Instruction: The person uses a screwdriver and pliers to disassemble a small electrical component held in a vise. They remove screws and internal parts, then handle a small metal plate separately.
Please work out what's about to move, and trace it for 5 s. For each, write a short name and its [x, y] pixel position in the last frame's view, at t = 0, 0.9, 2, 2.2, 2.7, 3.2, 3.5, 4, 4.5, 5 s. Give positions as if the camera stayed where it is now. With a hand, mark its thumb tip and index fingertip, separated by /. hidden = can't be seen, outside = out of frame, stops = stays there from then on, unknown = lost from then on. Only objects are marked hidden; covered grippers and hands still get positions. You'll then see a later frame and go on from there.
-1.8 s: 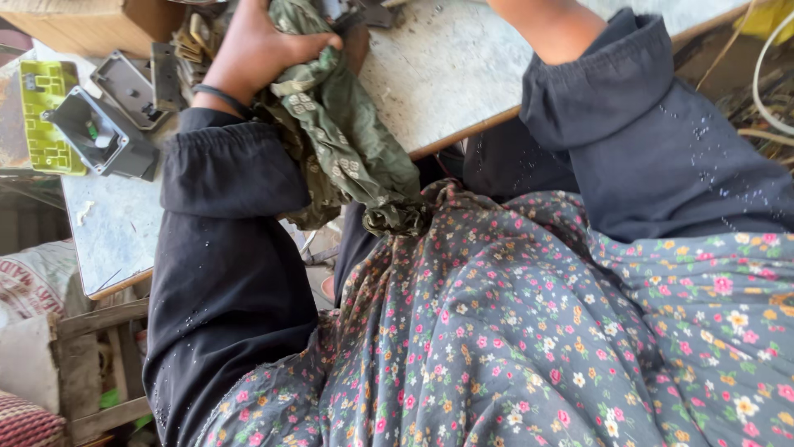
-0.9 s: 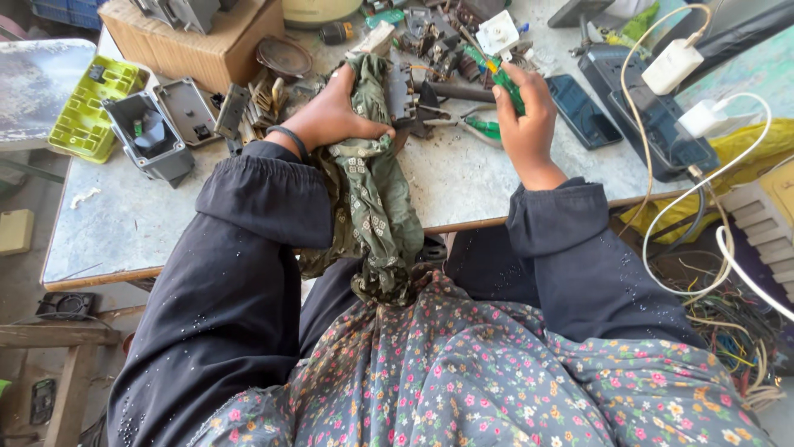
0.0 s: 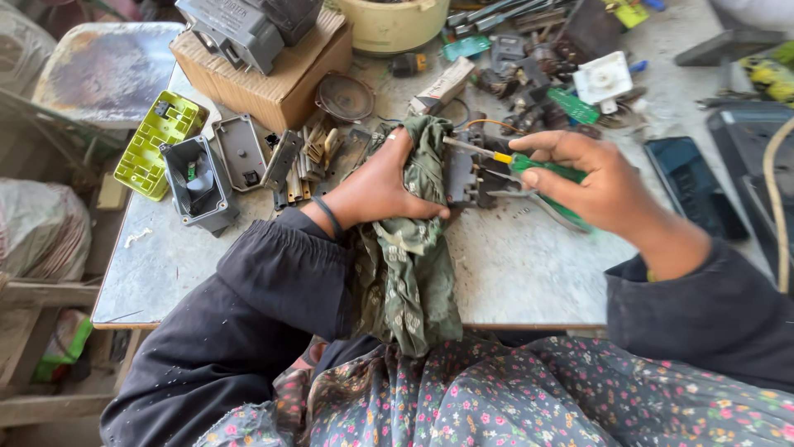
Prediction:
olive green patterned cloth: [409, 242] [413, 223] [409, 237] [409, 232] [413, 228] [413, 229] [413, 230] [411, 229] [409, 234] [407, 237]
left hand: [443, 216]/[417, 146] [445, 229]/[436, 128] [444, 229]/[433, 131] [446, 226]/[439, 121] [447, 223]/[443, 121] [447, 224]/[445, 122] [447, 225]/[445, 121] [445, 223]/[442, 122] [442, 228]/[431, 141] [442, 231]/[424, 153]
right hand: [529, 181]/[518, 150] [548, 176]/[523, 148] [529, 193]/[518, 151] [532, 192]/[516, 156] [544, 190]/[509, 155] [538, 178]/[525, 154] [540, 174]/[522, 155] [537, 170]/[519, 145] [541, 176]/[536, 149] [543, 177]/[535, 147]

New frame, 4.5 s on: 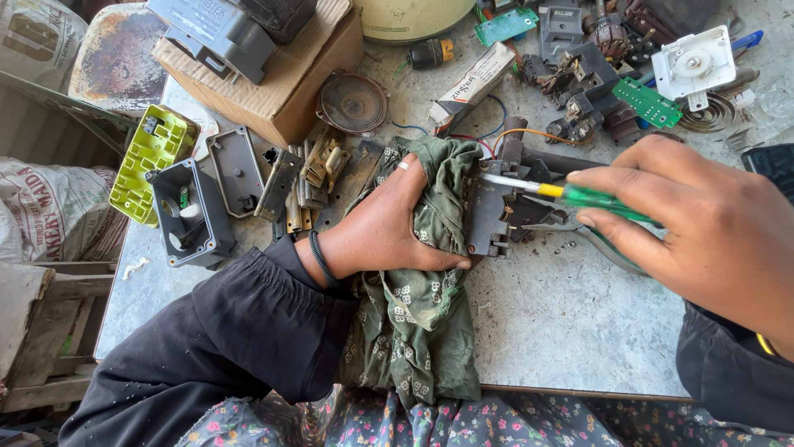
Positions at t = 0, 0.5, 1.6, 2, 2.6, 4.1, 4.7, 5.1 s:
green-handled screwdriver with yellow collar: [568, 194] [565, 195] [548, 200] [546, 198] [540, 200] [538, 184] [559, 219] [474, 219]
dark grey electrical component: [488, 209] [487, 211] [480, 209] [479, 208] [479, 208] [480, 208] [483, 210] [485, 234]
left hand: [459, 270]/[448, 165] [459, 273]/[439, 178] [459, 270]/[452, 149] [460, 267]/[451, 150] [460, 267]/[451, 146] [462, 268]/[449, 151] [462, 272]/[444, 164] [463, 272]/[446, 169]
right hand: [584, 221]/[580, 185] [587, 221]/[578, 182] [571, 228]/[562, 187] [571, 226]/[568, 180] [569, 230]/[544, 180] [581, 202]/[552, 173] [519, 201]/[522, 171] [471, 196]/[474, 178]

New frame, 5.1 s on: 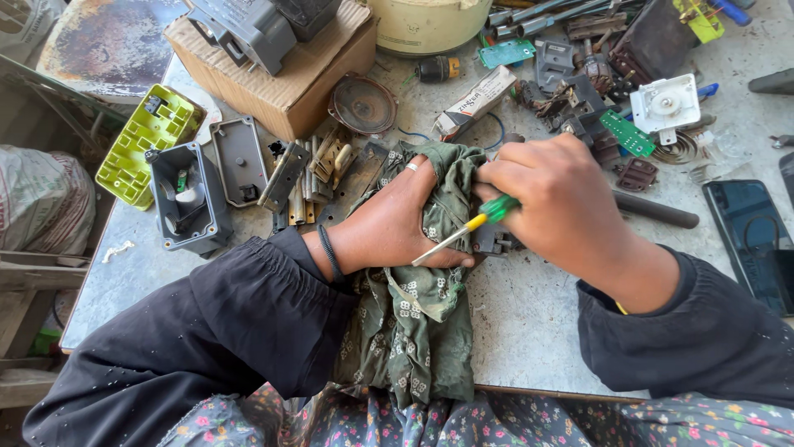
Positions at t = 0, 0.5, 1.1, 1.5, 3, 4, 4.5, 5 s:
green-handled screwdriver with yellow collar: [483, 217] [483, 209] [536, 176] [484, 228] [482, 223] [479, 221] [487, 199] [483, 210]
dark grey electrical component: [489, 233] [487, 232] [491, 212] [487, 201] [484, 194] [480, 202] [482, 218] [482, 223]
left hand: [464, 267]/[458, 169] [462, 270]/[454, 173] [462, 267]/[452, 169] [464, 266]/[442, 178] [453, 261]/[444, 168] [451, 260]/[447, 168] [451, 259]/[452, 159] [450, 259]/[453, 162]
right hand: [482, 195]/[487, 179] [493, 203]/[486, 171] [548, 181]/[538, 151] [481, 219]/[487, 202] [499, 221]/[490, 195] [495, 219]/[487, 194] [497, 197]/[493, 179] [492, 201]/[483, 183]

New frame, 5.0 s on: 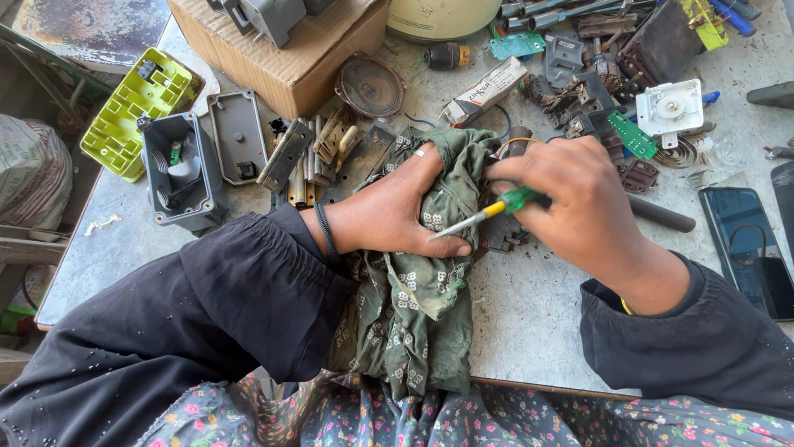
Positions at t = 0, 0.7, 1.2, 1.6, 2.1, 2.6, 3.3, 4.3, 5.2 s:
green-handled screwdriver with yellow collar: [499, 207] [495, 226] [489, 225] [505, 202] [515, 191] [522, 177] [513, 203] [527, 208] [558, 200]
dark grey electrical component: [495, 221] [498, 198] [493, 196] [495, 198] [496, 201] [498, 203] [504, 199] [507, 197] [503, 203]
left hand: [460, 254]/[471, 156] [464, 256]/[469, 163] [464, 255]/[474, 153] [467, 241]/[457, 141] [465, 241]/[459, 141] [464, 245]/[472, 147] [450, 240]/[472, 138] [461, 248]/[476, 145] [456, 247]/[467, 133]
right hand: [508, 199]/[502, 180] [509, 219]/[509, 200] [501, 218]/[504, 199] [500, 205]/[496, 184] [506, 187]/[506, 175] [535, 177]/[524, 157] [536, 211]/[531, 186] [550, 219]/[548, 198] [576, 223]/[578, 194]

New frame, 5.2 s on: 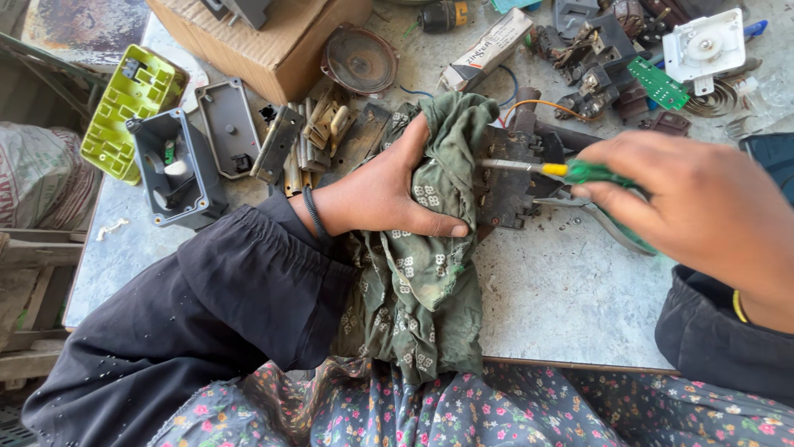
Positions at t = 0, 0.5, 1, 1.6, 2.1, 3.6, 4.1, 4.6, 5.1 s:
green-handled screwdriver with yellow collar: [564, 171] [562, 161] [469, 346] [514, 289] [648, 188] [550, 179] [546, 180] [545, 168] [522, 179]
dark grey electrical component: [504, 181] [503, 171] [499, 163] [503, 161] [506, 167] [505, 169] [504, 168] [503, 173] [501, 166]
left hand: [457, 234]/[458, 110] [460, 230]/[453, 106] [458, 221]/[451, 96] [461, 219]/[455, 102] [464, 227]/[454, 103] [464, 191]/[447, 107] [466, 215]/[462, 102] [470, 208]/[463, 103] [470, 207]/[465, 102]
right hand: [586, 196]/[587, 162] [584, 192]/[594, 163] [505, 331]/[474, 321] [548, 282]/[522, 267] [619, 201]/[650, 146] [560, 209]/[550, 150] [563, 214]/[545, 156] [570, 218]/[563, 157] [560, 222]/[536, 171]

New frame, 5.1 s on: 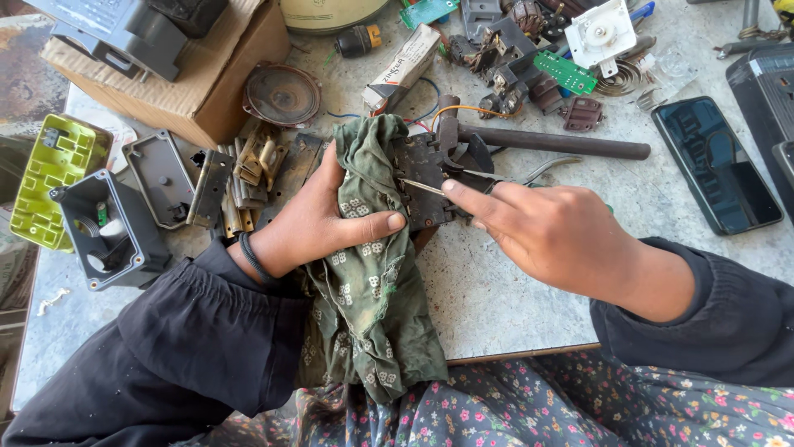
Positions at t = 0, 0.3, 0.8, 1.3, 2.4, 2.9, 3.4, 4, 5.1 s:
green-handled screwdriver with yellow collar: [440, 192] [446, 190] [462, 200] [474, 207] [475, 205] [499, 129] [502, 138] stops
olive green patterned cloth: [370, 263] [369, 262] [370, 258] [372, 261] [369, 258] [366, 253] [374, 249] [375, 251] [340, 286]
dark grey electrical component: [421, 183] [422, 181] [418, 180] [415, 186] [400, 168] [390, 147] [412, 149] [422, 148] hidden
left hand: [398, 228]/[376, 127] [397, 224]/[375, 124] [387, 199]/[366, 129] [394, 215]/[369, 131] [360, 194]/[354, 141] [354, 148]/[348, 127] [373, 147]/[367, 160] [382, 156]/[349, 139] [385, 206]/[372, 116]
right hand: [486, 226]/[450, 183] [491, 224]/[457, 179] [475, 229]/[451, 174] [476, 227]/[455, 183] [477, 223]/[456, 178] [521, 167]/[491, 133] [650, 15]/[613, 8] outside unknown

